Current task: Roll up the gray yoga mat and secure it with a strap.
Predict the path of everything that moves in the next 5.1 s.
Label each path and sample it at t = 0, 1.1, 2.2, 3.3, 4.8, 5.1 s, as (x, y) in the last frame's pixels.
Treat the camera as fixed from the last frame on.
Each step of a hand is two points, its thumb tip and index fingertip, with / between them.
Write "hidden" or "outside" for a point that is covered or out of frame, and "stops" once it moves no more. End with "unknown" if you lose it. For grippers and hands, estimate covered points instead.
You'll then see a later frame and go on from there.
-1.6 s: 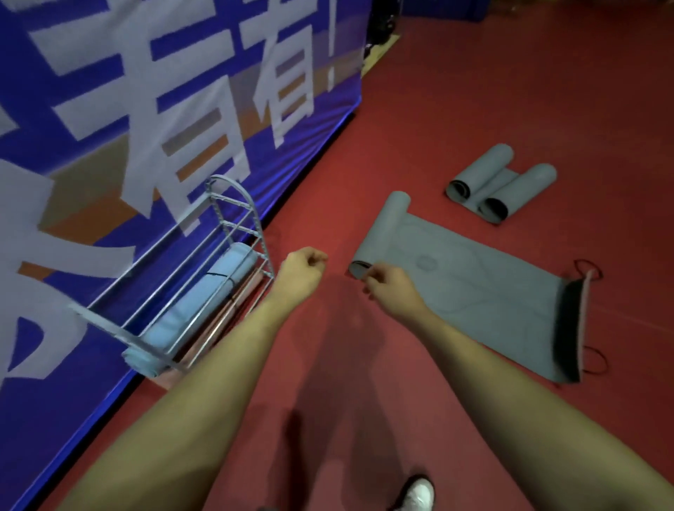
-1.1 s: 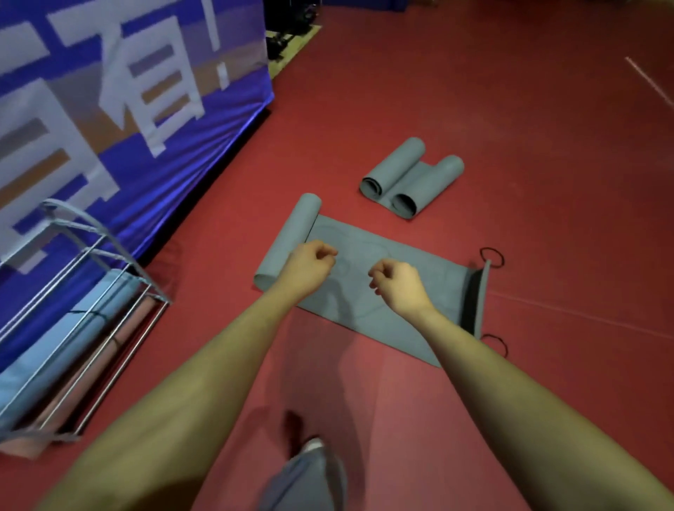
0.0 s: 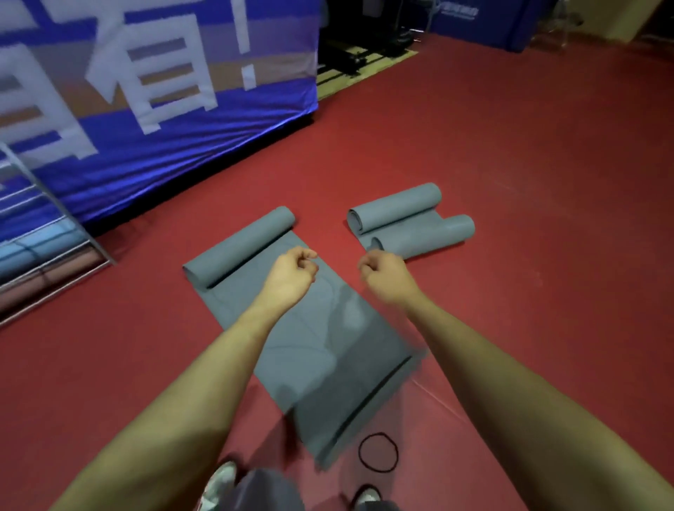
gray yoga mat: (305, 332) (305, 332) (305, 332) (323, 353) (328, 357) (327, 357)
left hand: (308, 264)/(315, 258) (432, 404)/(442, 396) (400, 390)/(394, 382) (389, 416)/(378, 424) (382, 413)/(373, 420) (382, 412)/(373, 417)
right hand: (366, 269)/(357, 273) (473, 366)/(468, 375) (415, 379)/(407, 380) (396, 410)/(392, 402) (395, 402)/(395, 393) (397, 409)/(394, 398)

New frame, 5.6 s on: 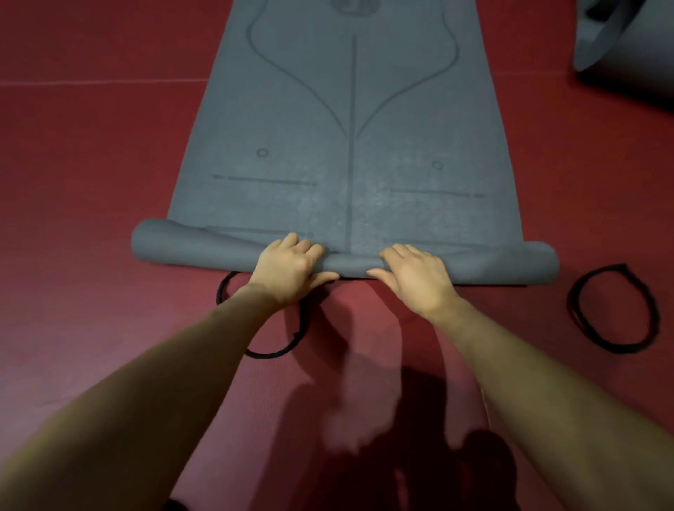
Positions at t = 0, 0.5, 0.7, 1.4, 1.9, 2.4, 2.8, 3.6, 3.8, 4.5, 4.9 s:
gray yoga mat: (351, 156) (346, 172) (346, 169) (348, 153) (349, 136) (351, 126) (351, 114) (352, 92) (350, 98) (342, 149) (343, 156)
left hand: (337, 270)/(314, 254) (336, 272)/(307, 269) (336, 261)/(307, 255) (330, 236)/(308, 234) (332, 217)/(314, 215) (339, 191)/(320, 202) (332, 219)/(319, 187) (327, 199)/(329, 165) (328, 212)/(328, 178) (338, 299)/(326, 248) (343, 291)/(336, 247)
right hand: (367, 270)/(389, 268) (367, 265)/(387, 254) (368, 260)/(389, 262) (362, 246)/(381, 234) (358, 224)/(369, 216) (359, 213)/(368, 209) (357, 181)/(361, 189) (372, 198)/(364, 167) (373, 211)/(365, 180) (376, 287)/(372, 260) (363, 287)/(366, 253)

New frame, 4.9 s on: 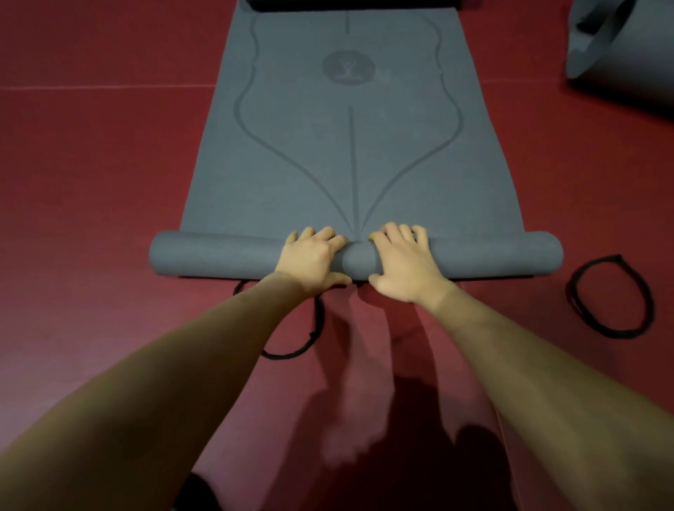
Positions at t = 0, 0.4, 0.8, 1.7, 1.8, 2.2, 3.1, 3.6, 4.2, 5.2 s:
gray yoga mat: (353, 151) (351, 142) (351, 140) (353, 97) (353, 90) (354, 71) (349, 92) (348, 138) (348, 137) (346, 105)
left hand: (353, 277)/(345, 237) (349, 254)/(337, 215) (341, 231)/(335, 222) (342, 175)/(340, 163) (338, 175)/(337, 162) (326, 198)/(343, 142) (320, 229)/(329, 183) (330, 298)/(324, 242) (339, 264)/(327, 230) (327, 199)/(321, 185)
right hand: (371, 273)/(374, 242) (361, 239)/(375, 230) (371, 229)/(381, 216) (376, 224)/(381, 181) (374, 222)/(379, 171) (381, 203)/(375, 146) (376, 220)/(368, 187) (374, 282)/(370, 244) (365, 282)/(368, 239) (354, 235)/(362, 168)

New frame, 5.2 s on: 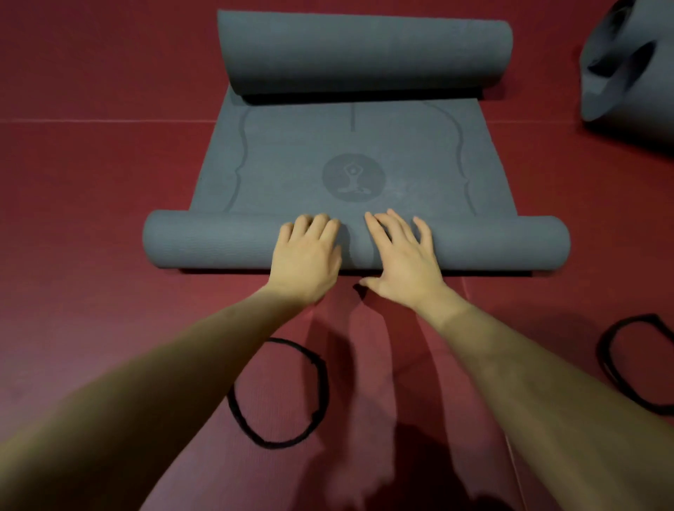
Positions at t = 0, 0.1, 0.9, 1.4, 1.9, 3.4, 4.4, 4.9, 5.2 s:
gray yoga mat: (356, 150) (356, 145) (356, 129) (355, 152) (348, 214) (342, 177) (347, 155) (352, 220) (359, 265)
left hand: (333, 247)/(328, 230) (334, 245)/(330, 217) (328, 240)/(332, 185) (330, 264)/(332, 219) (334, 351)/(334, 292) (316, 215)/(310, 187) (307, 235)/(305, 179) (306, 310)/(306, 245) (306, 359)/(303, 284)
right hand: (362, 284)/(371, 214) (358, 270)/(368, 199) (372, 231)/(362, 172) (376, 261)/(362, 211) (381, 348)/(366, 286) (352, 273)/(355, 215) (341, 228)/(346, 175) (344, 305)/(352, 245) (346, 354)/(356, 288)

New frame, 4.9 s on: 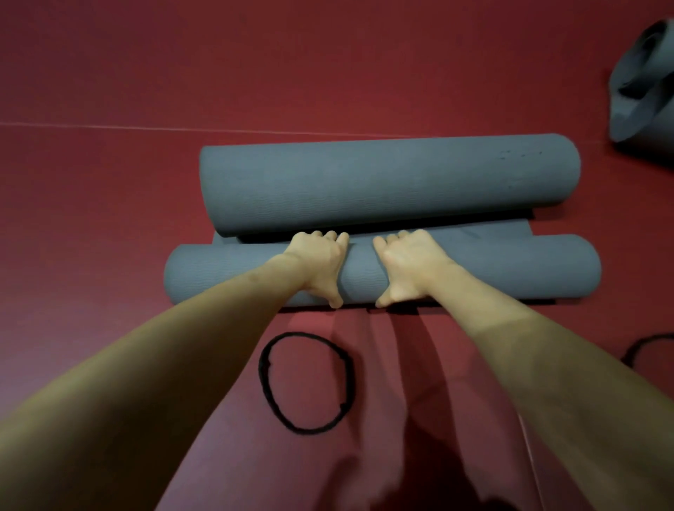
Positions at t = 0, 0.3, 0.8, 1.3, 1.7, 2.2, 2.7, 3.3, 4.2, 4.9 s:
gray yoga mat: (383, 223) (389, 264) (382, 233) (379, 218) (382, 214) (383, 246) (383, 244) (382, 210) (383, 189) (388, 244)
left hand: (337, 304)/(339, 245) (337, 347)/(337, 279) (344, 295)/(332, 248) (339, 216)/(334, 184) (334, 279)/(347, 209) (336, 326)/(350, 255) (346, 323)/(356, 254) (346, 222)/(339, 203) (331, 255)/(339, 179) (327, 315)/(337, 243)
right hand: (373, 301)/(382, 246) (374, 346)/(385, 285) (359, 269)/(387, 214) (371, 295)/(368, 211) (374, 282)/(371, 210) (379, 321)/(377, 256) (375, 249)/(383, 224) (377, 211)/(386, 186) (371, 253)/(370, 182) (373, 309)/(374, 246)

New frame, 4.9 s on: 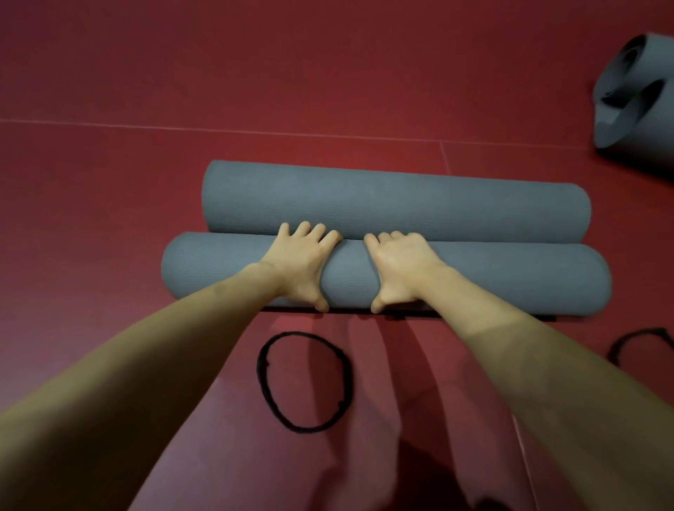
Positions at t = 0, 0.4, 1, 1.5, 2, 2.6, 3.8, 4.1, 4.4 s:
gray yoga mat: (385, 242) (387, 252) (385, 230) (384, 216) (381, 203) (382, 225) (391, 243) (390, 226) (386, 218)
left hand: (326, 311)/(335, 241) (329, 325)/(336, 247) (339, 269)/(330, 228) (339, 220)/(332, 204) (340, 197)/(336, 178) (322, 283)/(335, 215) (333, 275)/(336, 219) (332, 215)/(332, 194) (328, 188)/(324, 184)
right hand: (370, 305)/(371, 244) (357, 249)/(374, 237) (364, 203)/(383, 183) (365, 206)/(381, 187) (365, 259)/(374, 185) (370, 279)/(374, 209) (376, 208)/(390, 185) (371, 216)/(385, 186) (372, 267)/(383, 211)

